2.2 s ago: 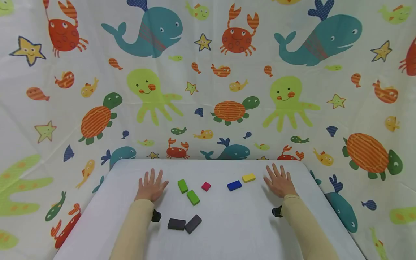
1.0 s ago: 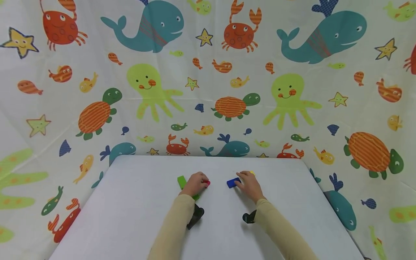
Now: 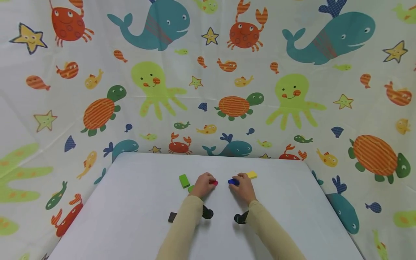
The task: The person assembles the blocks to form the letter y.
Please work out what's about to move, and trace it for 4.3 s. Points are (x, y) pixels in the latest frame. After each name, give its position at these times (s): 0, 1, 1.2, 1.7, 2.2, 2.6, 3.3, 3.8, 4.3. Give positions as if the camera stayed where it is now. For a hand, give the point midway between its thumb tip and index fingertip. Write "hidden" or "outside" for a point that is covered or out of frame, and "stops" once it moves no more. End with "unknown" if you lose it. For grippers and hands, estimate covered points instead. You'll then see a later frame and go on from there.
small red block: (214, 183) (221, 186) (222, 186) (222, 186) (224, 186) stops
left hand: (212, 185) (218, 187) (219, 187) stops

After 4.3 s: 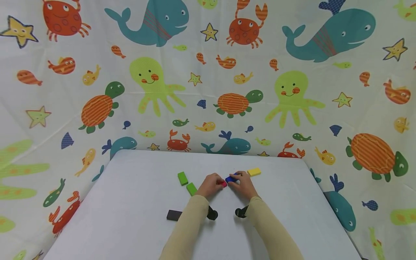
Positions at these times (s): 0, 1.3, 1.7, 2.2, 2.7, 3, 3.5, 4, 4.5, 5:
right hand: (226, 180) (225, 180) (225, 180) (225, 180) (225, 180) (225, 180) (236, 171) (250, 173) stops

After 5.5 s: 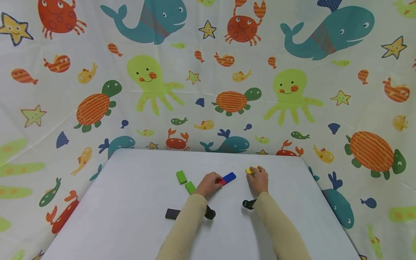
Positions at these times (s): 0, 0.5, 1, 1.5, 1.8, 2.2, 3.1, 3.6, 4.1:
yellow block: (250, 171) (248, 170) (243, 171) (241, 172) stops
right hand: (246, 172) (245, 170) (239, 172) (237, 173) stops

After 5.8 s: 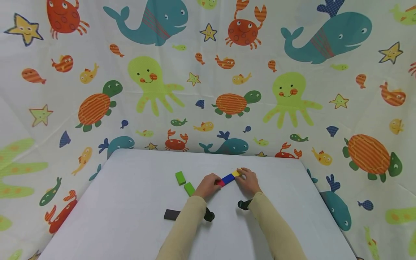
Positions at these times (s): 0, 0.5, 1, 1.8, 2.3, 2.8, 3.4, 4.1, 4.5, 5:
green block: (181, 178) (181, 178) (181, 178) (181, 178) (180, 178) (180, 178) (181, 179) (186, 173) (201, 167) (206, 174)
left hand: (218, 185) (218, 185) (215, 182) (181, 178) (181, 179) (181, 179) (178, 180) (183, 175) (198, 168) (204, 176)
right hand: (233, 174) (234, 174) (235, 174) (225, 183) (220, 182) stops

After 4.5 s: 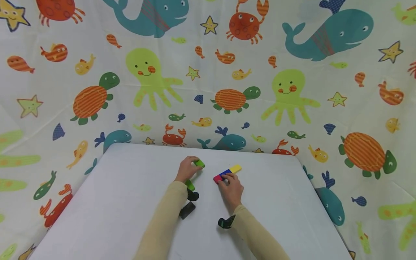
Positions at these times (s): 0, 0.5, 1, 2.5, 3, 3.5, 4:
green block: (199, 163) (204, 170) (208, 169) (214, 169) stops
left hand: (196, 164) (202, 172) (205, 172) (210, 171) stops

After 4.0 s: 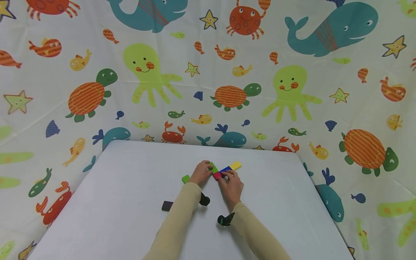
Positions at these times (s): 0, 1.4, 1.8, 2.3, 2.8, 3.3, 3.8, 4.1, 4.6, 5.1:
green block: (187, 179) (187, 179) (191, 183) (194, 178) (194, 174) (195, 173) (195, 172) (196, 170) stops
left hand: (209, 171) (189, 178) (187, 185) (191, 178) (193, 174) (193, 174) (194, 173) (194, 170) stops

